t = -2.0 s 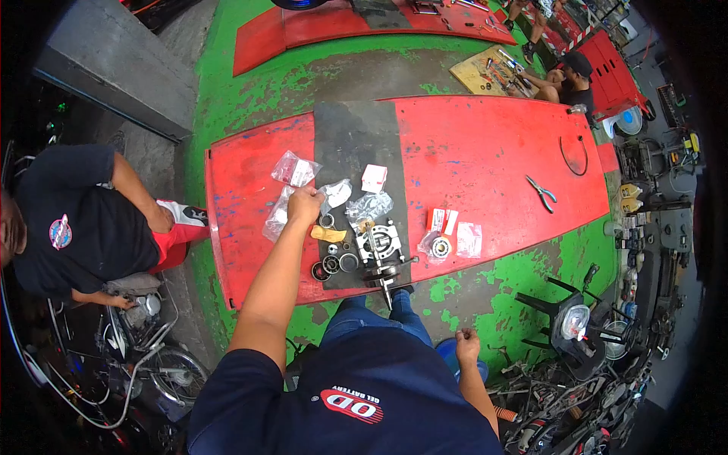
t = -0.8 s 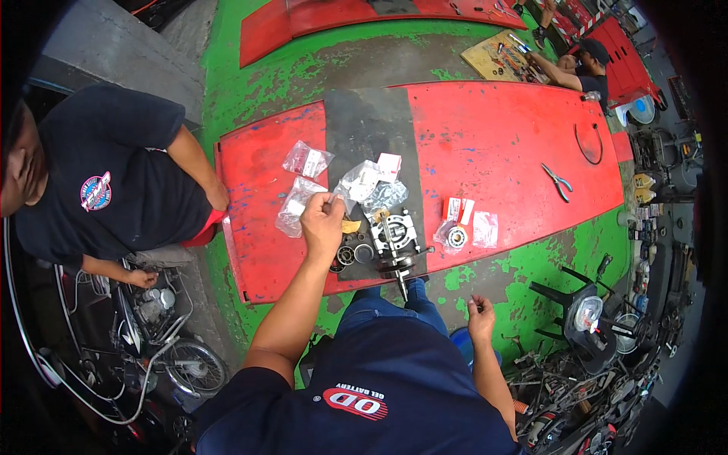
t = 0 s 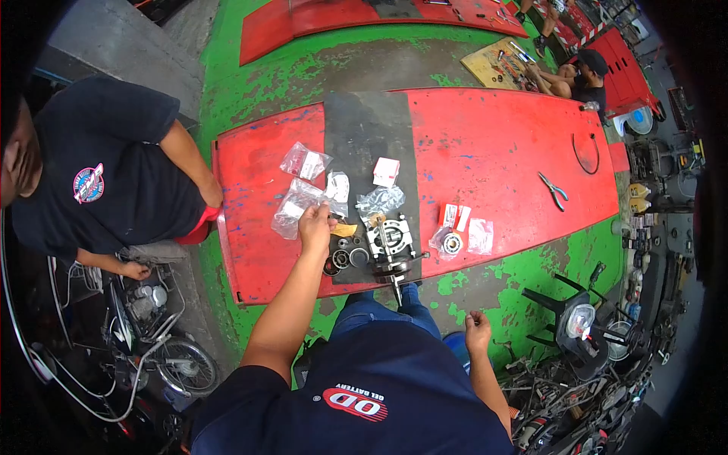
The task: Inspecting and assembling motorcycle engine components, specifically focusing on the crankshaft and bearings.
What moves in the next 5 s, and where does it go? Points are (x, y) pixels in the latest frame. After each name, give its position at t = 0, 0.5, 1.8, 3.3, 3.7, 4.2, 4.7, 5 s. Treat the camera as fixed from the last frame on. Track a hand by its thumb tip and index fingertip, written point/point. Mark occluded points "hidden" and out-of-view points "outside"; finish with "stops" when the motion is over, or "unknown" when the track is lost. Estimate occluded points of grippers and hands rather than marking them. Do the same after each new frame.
red and white Yamaha parts box: (455, 216) (455, 216) (441, 236) (446, 253) (448, 255) (442, 256) (430, 255) (420, 255)
left hand: (327, 203)/(329, 208) (337, 223)/(339, 224) (417, 244)/(412, 237) (426, 266)/(427, 259) (425, 267)/(427, 262) (414, 258)/(418, 260) (403, 247)/(408, 249) (397, 255)/(400, 245)
right hand: (469, 317)/(472, 315) (470, 266)/(473, 267) (456, 245)/(465, 230) (462, 249)/(461, 232) (463, 251)/(461, 232) (453, 255)/(457, 234) (437, 256)/(443, 238) (432, 252)/(436, 247)

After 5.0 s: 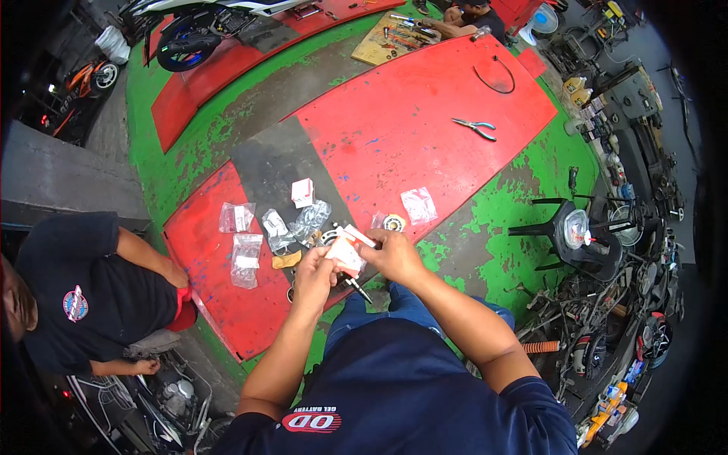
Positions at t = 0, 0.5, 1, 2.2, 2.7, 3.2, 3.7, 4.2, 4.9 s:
red and white Yamaha parts box: (349, 250) (386, 171) stops
crumpled clear plastic bag: (311, 218) (311, 218) (311, 218) (289, 204) (245, 203) (238, 208) stops
small white carton with red trim: (303, 192) (303, 192) (303, 192) (301, 175) (307, 163) stops
large steel ball bearing: (394, 224) (394, 224) (394, 224) (394, 224) (394, 224) (394, 224) (392, 229) (395, 225) (409, 226)
smaller steel ball bearing: (394, 223) (394, 223) (394, 223) (394, 223) (394, 223) (394, 223) (392, 226) (395, 222) (414, 220)
left hand: (332, 260)/(333, 250) (312, 278)/(311, 266) (304, 292)/(305, 294) (271, 210)/(271, 210) (225, 214)/(226, 215) (227, 229)/(213, 218) (280, 266)/(286, 280) (309, 289)/(310, 296) (324, 276)/(319, 275)
right hand: (361, 243)/(367, 236) (408, 205)/(411, 204) (397, 247)/(396, 240) (436, 291)/(436, 285) (440, 290)/(441, 284) (437, 287)/(438, 281) (396, 229)/(390, 214) (396, 234)/(398, 214) (421, 212)/(412, 216)

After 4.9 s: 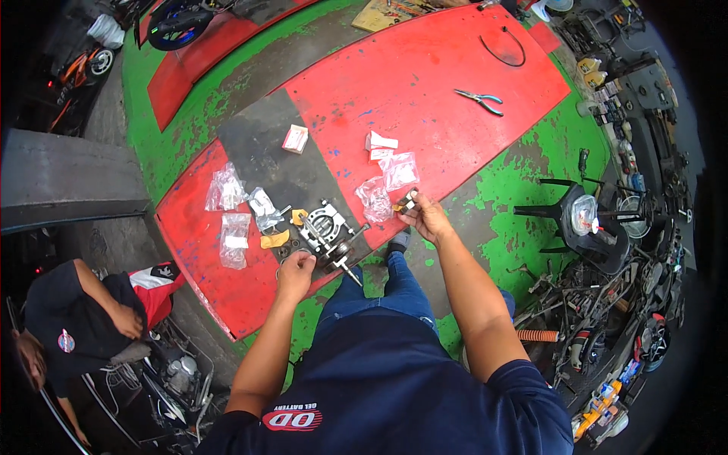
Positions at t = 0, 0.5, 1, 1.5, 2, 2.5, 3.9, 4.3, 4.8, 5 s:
steel crankshaft: (339, 257) (339, 257) (339, 257) (337, 254) (328, 258) (420, 340) outside outside outside outside
large steel ball bearing: (404, 206) (394, 217) (405, 249) (365, 287) (361, 304) (437, 375) outside outside outside outside
smaller steel ball bearing: (409, 200) (397, 213) (408, 246) (366, 289) (362, 304) (438, 372) outside outside outside outside
left hand: (313, 257)/(309, 256) (391, 231)/(387, 221) (301, 222)/(292, 215) (326, 232)/(319, 245) (312, 232)/(317, 235) (393, 287)/(416, 292) (517, 450)/(517, 453) outside outside outside
right hand: (417, 191)/(408, 196) (404, 212)/(393, 214) (412, 236)/(403, 229) (354, 286)/(355, 284) (357, 292)/(351, 286) (449, 389)/(441, 358) outside outside outside outside

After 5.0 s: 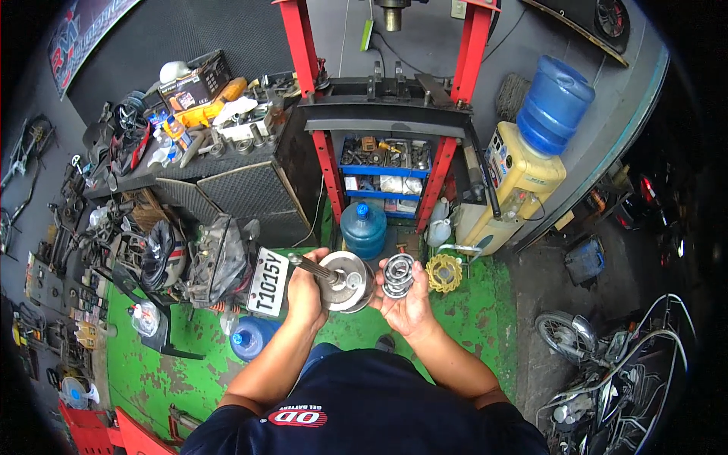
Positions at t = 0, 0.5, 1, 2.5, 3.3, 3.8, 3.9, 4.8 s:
steel crankshaft: (342, 281) (349, 249) (329, 198) (326, 172) (313, 190) (300, 203) (298, 208) (290, 202)
large steel ball bearing: (397, 279) (398, 248) (345, 158) (324, 164) (311, 197) (299, 210) (297, 215) (292, 212)
smaller steel ball bearing: (400, 268) (401, 239) (369, 161) hidden (347, 125) (336, 97) (335, 101) hidden
left hand: (312, 255)/(322, 249) (329, 232)/(355, 232) (315, 185)/(328, 187) (302, 162)/(316, 162) (290, 186)/(310, 184) (274, 204)/(293, 200) (274, 210)/(291, 204) (268, 209)/(283, 203)
right hand: (419, 262)/(385, 264) (416, 231)/(388, 232) (331, 181)/(343, 136) (334, 178)/(322, 148) (345, 134)/(336, 116) (335, 106)/(334, 91) (334, 109)/(333, 94) (280, 92)/(279, 86)

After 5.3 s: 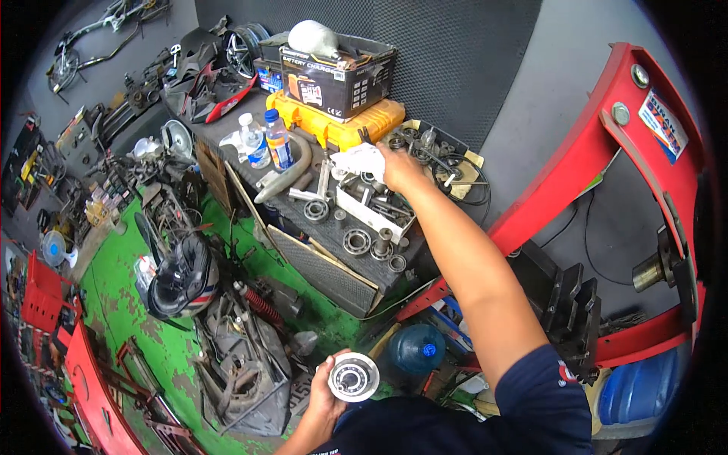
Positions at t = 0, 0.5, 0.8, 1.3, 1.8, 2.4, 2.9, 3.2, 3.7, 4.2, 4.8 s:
steel crankshaft: (353, 378) (348, 375) (347, 372) (336, 359) (324, 360) (319, 367) (325, 364) (329, 361) (333, 354) (351, 374) (345, 409)
large steel ball bearing: (350, 380) (345, 377) (344, 374) (331, 361) (319, 360) (313, 368) (319, 365) (323, 362) (325, 354) (343, 373) (334, 412)
white rag: (361, 160) (361, 125) (348, 96) (352, 135) stops
clear bottle of amber oil with nozzle: (430, 213) (430, 213) (430, 213) (430, 213) (450, 166) (426, 147) (429, 150) (436, 154) stops
left hand: (328, 357)/(349, 353) (323, 355)/(344, 351) (323, 351)/(345, 348) (312, 337)/(336, 336) (297, 338)/(325, 335) (291, 345)/(317, 343) (298, 341)/(323, 340) (302, 337)/(328, 336) (313, 327)/(337, 330) (334, 354)/(354, 351) (316, 396)/(336, 385)
right hand: (390, 172)/(383, 150) (369, 102)/(372, 91) (348, 85)/(363, 74) (411, 220)/(440, 214) (448, 156)/(460, 159) (424, 136)/(436, 133) (425, 143)/(435, 140) (426, 152)/(432, 145) (408, 335)/(406, 326) (463, 383)/(462, 374) (494, 403)/(492, 396)

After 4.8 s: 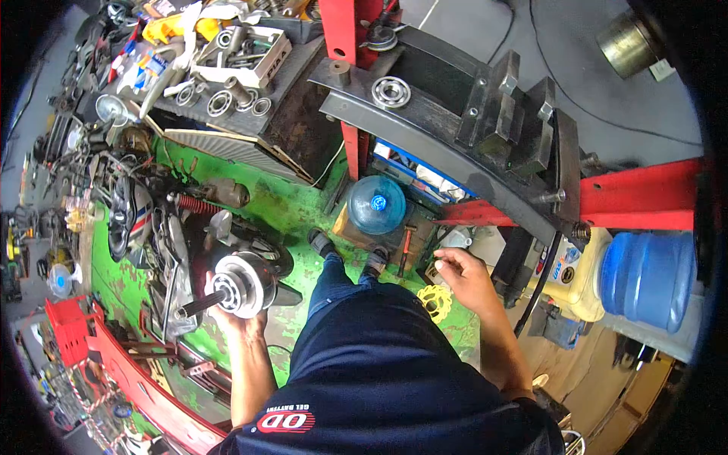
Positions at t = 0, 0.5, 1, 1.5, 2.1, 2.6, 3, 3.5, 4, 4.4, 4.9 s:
steel crankshaft: (241, 286) (250, 272) (195, 190) (189, 166) (200, 167) (196, 166) (197, 170) (193, 170) (189, 172) (191, 173) (190, 164)
large steel ball bearing: (230, 291) (239, 278) (188, 198) (183, 171) (191, 171) (189, 169) (189, 172) (185, 172) (182, 175) (184, 176) (184, 167)
white rag: (199, 19) (199, 19) (199, 19) (199, 19) (199, 19) (199, 19) (199, 19) (210, 17) (216, 6) (226, 21) (226, 21)
left hand: (206, 276)/(224, 259) (210, 261)/(237, 243) (167, 176)/(193, 164) (169, 153)/(195, 147) (180, 151)/(206, 152) (181, 148)/(207, 150) (181, 152)/(206, 152) (175, 154)/(199, 152) (172, 157)/(196, 154) (175, 159)/(198, 154) (171, 155)/(193, 148)
right hand: (439, 264)/(438, 254) (427, 257)/(422, 244) (336, 150)/(327, 138) (256, 83)/(251, 71) (236, 79)/(235, 68) (235, 46)/(237, 44) (229, 24)/(235, 21) outside outside (266, 21)/(276, 23) (225, 68)/(232, 62)

